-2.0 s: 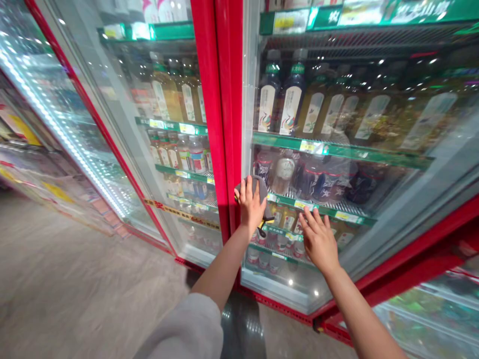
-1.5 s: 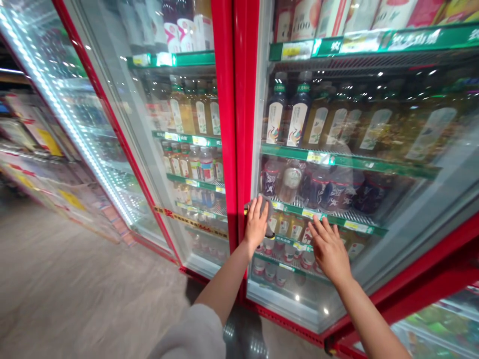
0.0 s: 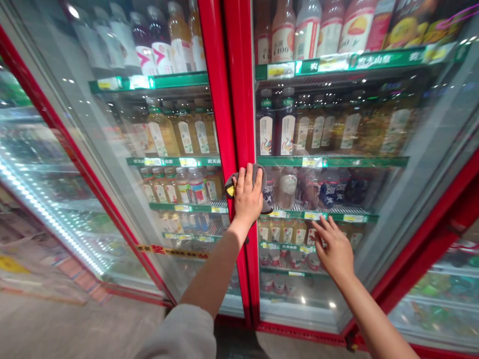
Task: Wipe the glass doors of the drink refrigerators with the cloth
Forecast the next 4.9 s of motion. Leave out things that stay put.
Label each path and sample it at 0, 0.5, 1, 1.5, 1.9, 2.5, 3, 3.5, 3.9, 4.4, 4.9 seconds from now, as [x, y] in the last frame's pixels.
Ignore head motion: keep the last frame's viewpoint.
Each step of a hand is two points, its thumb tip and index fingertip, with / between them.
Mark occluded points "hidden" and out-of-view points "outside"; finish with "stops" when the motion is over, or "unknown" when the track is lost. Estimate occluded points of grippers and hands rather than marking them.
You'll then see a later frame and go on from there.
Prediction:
gray and yellow cleaning cloth: [249, 189] [266, 212] [269, 212] [275, 212] [299, 221] [332, 203] [360, 222] [373, 214] [393, 213] [407, 212] [412, 196]
left hand: [258, 190]/[260, 169] [279, 212]/[283, 195] [285, 214]/[287, 198] [288, 212]/[286, 196] [313, 227]/[325, 213] [347, 211]/[361, 193] [372, 221]/[394, 213] [386, 220]/[411, 211] [410, 220]/[438, 213] [420, 219]/[448, 213] [422, 207]/[460, 191]
right hand: [317, 234]/[310, 223] [327, 244]/[316, 232] [340, 239]/[328, 230] [351, 236]/[338, 220] [366, 234]/[354, 217] [406, 230]/[399, 210] [439, 233]/[430, 215] [463, 239]/[456, 219] [469, 238]/[461, 217] outside outside

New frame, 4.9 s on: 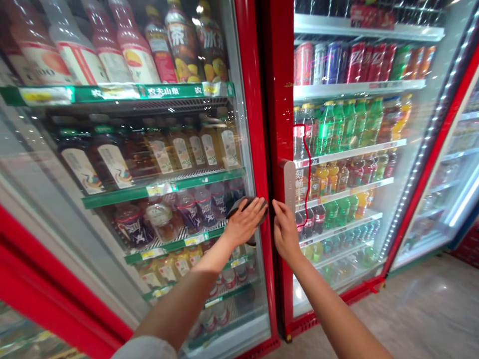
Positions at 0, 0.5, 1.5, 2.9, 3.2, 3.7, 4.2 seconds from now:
gray and yellow cleaning cloth: [245, 215] [237, 216] [209, 223] [123, 268] [77, 261] [64, 272] [74, 262]
left hand: [256, 222]/[268, 205] [247, 222]/[260, 205] [225, 227]/[232, 208] [148, 263]/[143, 237] [115, 247]/[93, 224] [93, 254]/[61, 235] [106, 248]/[77, 228]
right hand: [277, 220]/[272, 200] [270, 212]/[267, 194] [249, 215]/[235, 199] [176, 248]/[144, 237] [164, 251]/[130, 242] [168, 253]/[130, 242] [169, 253]/[131, 243]

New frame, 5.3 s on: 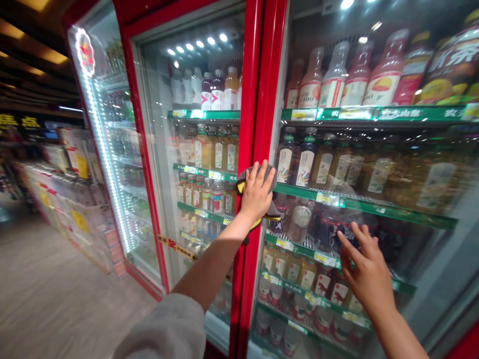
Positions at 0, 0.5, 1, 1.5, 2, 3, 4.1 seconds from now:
gray and yellow cleaning cloth: [258, 194] [257, 193] [272, 200] [289, 182] [295, 171] [316, 189] [362, 216]
left hand: [268, 191]/[275, 170] [272, 196]/[276, 176] [287, 202]/[287, 181] [304, 186]/[309, 163] [311, 167]/[312, 141] [331, 193]/[350, 168] [379, 233]/[420, 213]
right hand: [344, 251]/[340, 232] [343, 250]/[338, 232] [342, 248]/[337, 230] [346, 251]/[337, 228] [347, 250]/[337, 226] [408, 249]/[404, 224] [465, 269]/[463, 244]

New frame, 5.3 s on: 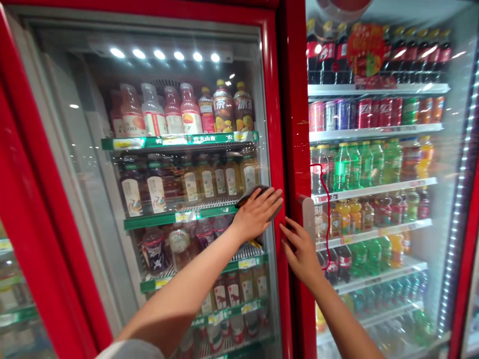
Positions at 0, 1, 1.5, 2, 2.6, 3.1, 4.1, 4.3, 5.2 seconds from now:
gray and yellow cleaning cloth: [257, 207] [270, 185] [267, 175] [267, 172] [254, 164] [252, 160] [241, 180] [225, 200] [190, 195]
left hand: [269, 220]/[284, 200] [275, 171]/[278, 148] [229, 191]/[239, 168] [209, 198]/[208, 177] [210, 200]/[206, 178] [209, 200]/[207, 178] [164, 210]/[148, 186] [139, 212]/[120, 189] [138, 220]/[115, 199]
right hand: [286, 240]/[277, 225] [288, 189]/[283, 167] [260, 172]/[259, 147] [252, 168]/[249, 160] [238, 157]/[235, 141] [237, 155]/[233, 138] [222, 175]/[225, 173] [212, 198]/[196, 191] [173, 196]/[167, 175]

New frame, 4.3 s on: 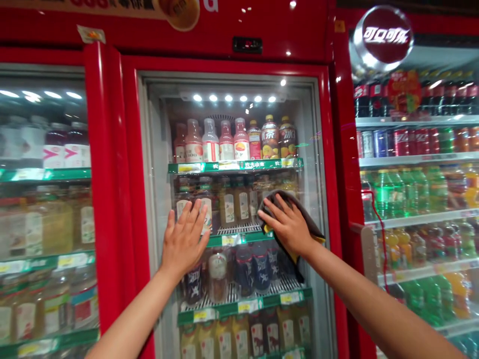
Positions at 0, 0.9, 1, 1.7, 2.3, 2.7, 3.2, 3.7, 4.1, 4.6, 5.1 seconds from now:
gray and yellow cleaning cloth: [290, 221] [260, 216] [255, 230] [252, 234] [217, 226] [194, 239] [181, 217] [177, 217] [181, 248] [161, 223] [158, 227]
left hand: [210, 231]/[207, 208] [206, 238]/[198, 217] [205, 239]/[198, 218] [191, 255]/[192, 231] [164, 264]/[163, 241] [149, 264]/[126, 245] [149, 266]/[123, 246] [145, 269]/[123, 248] [146, 272]/[124, 249] [143, 276]/[121, 253] [142, 275]/[118, 254]
right hand: [275, 219]/[261, 211] [241, 215]/[238, 195] [234, 234]/[225, 219] [242, 228]/[226, 211] [205, 223]/[192, 208] [177, 235]/[160, 228] [158, 219]/[142, 210] [153, 220]/[134, 211] [159, 260]/[136, 255] [142, 226]/[115, 225] [137, 234]/[111, 236]

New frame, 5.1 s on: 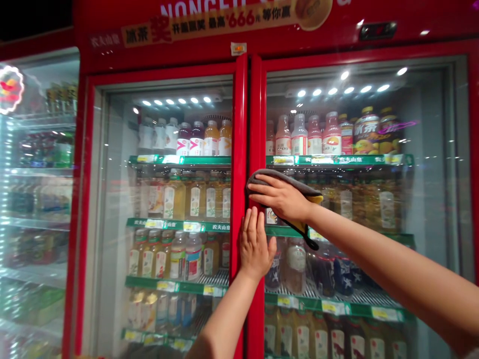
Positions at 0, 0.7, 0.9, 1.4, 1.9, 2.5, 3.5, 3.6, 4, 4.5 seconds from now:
gray and yellow cleaning cloth: [284, 197] [283, 204] [283, 173] [290, 182] [304, 184] [353, 188] [352, 190] [347, 182] [350, 181] [418, 190]
left hand: [272, 236]/[261, 213] [273, 237]/[263, 215] [273, 235]/[263, 213] [272, 233]/[264, 210] [273, 232]/[266, 209] [292, 227]/[293, 202] [313, 207]/[317, 181] [313, 206]/[315, 181] [316, 208]/[316, 184] [346, 215]/[353, 189]
right hand: [266, 201]/[248, 199] [265, 208]/[247, 205] [269, 171]/[249, 157] [269, 182]/[259, 167] [288, 181]/[275, 165] [333, 182]/[326, 160] [326, 184]/[313, 168] [324, 180]/[312, 164] [326, 181]/[313, 164] [391, 184]/[384, 160]

